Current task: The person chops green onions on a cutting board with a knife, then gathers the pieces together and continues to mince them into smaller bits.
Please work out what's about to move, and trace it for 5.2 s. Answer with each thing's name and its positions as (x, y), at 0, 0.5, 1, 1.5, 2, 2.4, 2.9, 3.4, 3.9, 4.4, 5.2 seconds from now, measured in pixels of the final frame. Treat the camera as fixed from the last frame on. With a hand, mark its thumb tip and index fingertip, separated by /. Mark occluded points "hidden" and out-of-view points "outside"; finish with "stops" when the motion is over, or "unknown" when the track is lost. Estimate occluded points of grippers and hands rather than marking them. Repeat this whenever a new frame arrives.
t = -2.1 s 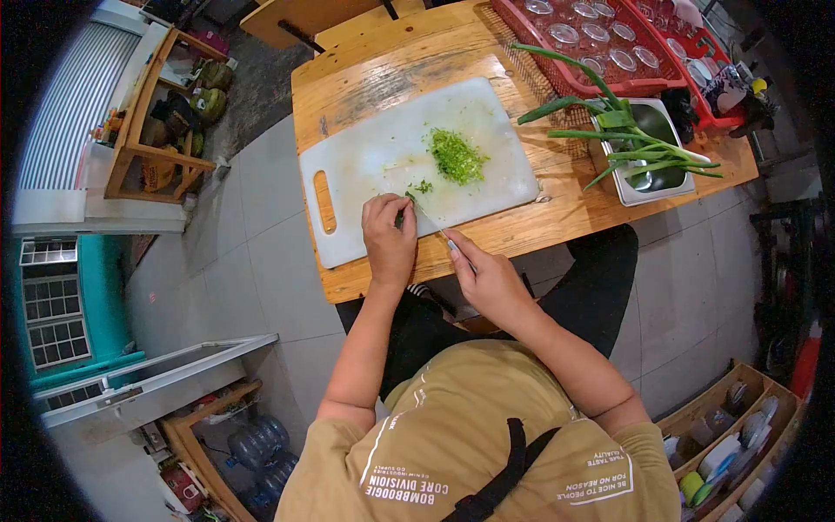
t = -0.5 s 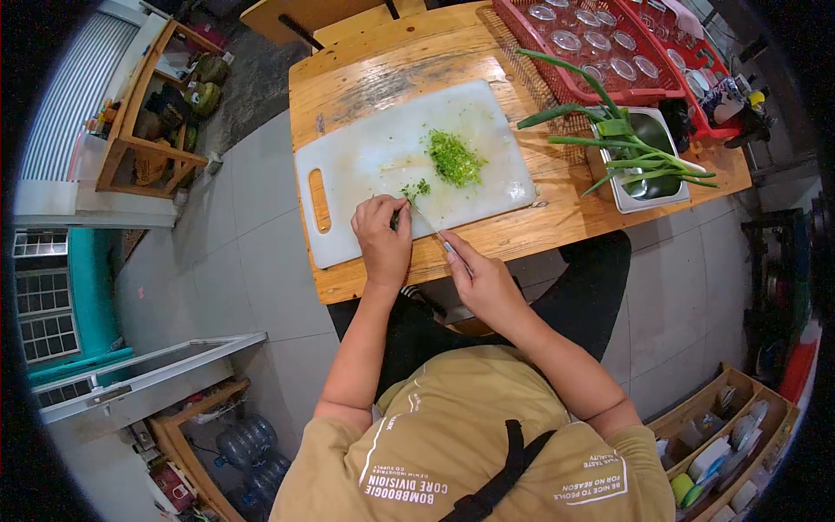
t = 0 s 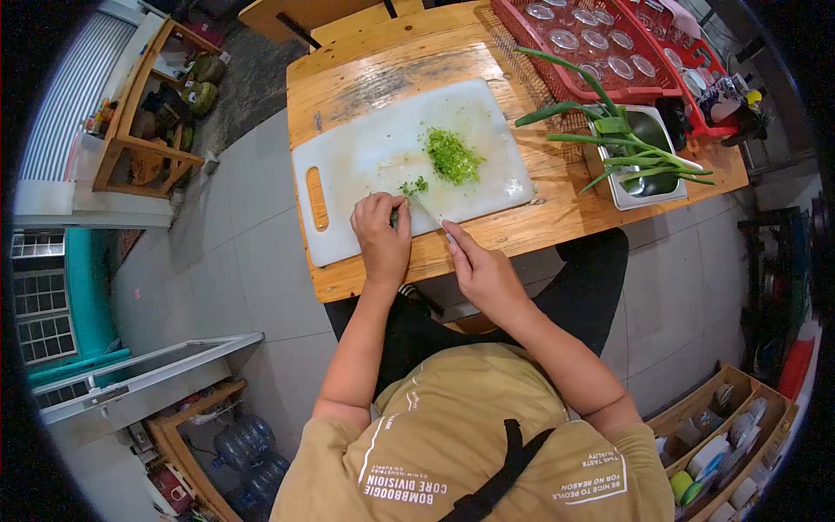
small kitchen knife: (440, 226) (439, 227) (429, 222) (435, 224) (446, 215) (433, 213) (428, 228) (446, 211) (452, 205) (463, 201) (454, 223)
short bunch of green onion leaves: (395, 215) (396, 215) (396, 215) (396, 214) (396, 215) (395, 216) (395, 217) (396, 218) (396, 220) (400, 211) (407, 198)
small clump of chopped green onion: (415, 187) (415, 187) (415, 187) (415, 187) (415, 187) (416, 186) (416, 186) (433, 175) hidden hidden hidden
left hand: (403, 202)/(400, 199) (405, 201)/(400, 198) (403, 202)/(398, 198) (404, 202)/(398, 199) (403, 203)/(398, 199) (403, 203)/(398, 199) (403, 203)/(399, 199) (403, 202)/(398, 198) (403, 207)/(399, 200) (416, 197)/(414, 189) (420, 190)/(417, 189)
right hand: (452, 247)/(447, 221) (450, 247)/(444, 221) (437, 237)/(431, 211) (447, 241)/(440, 215) (456, 234)/(450, 208) (442, 233)/(436, 206) (438, 243)/(432, 218) (456, 226)/(451, 205) (465, 221)/(460, 201) (476, 219)/(471, 199) (468, 244)/(463, 219)

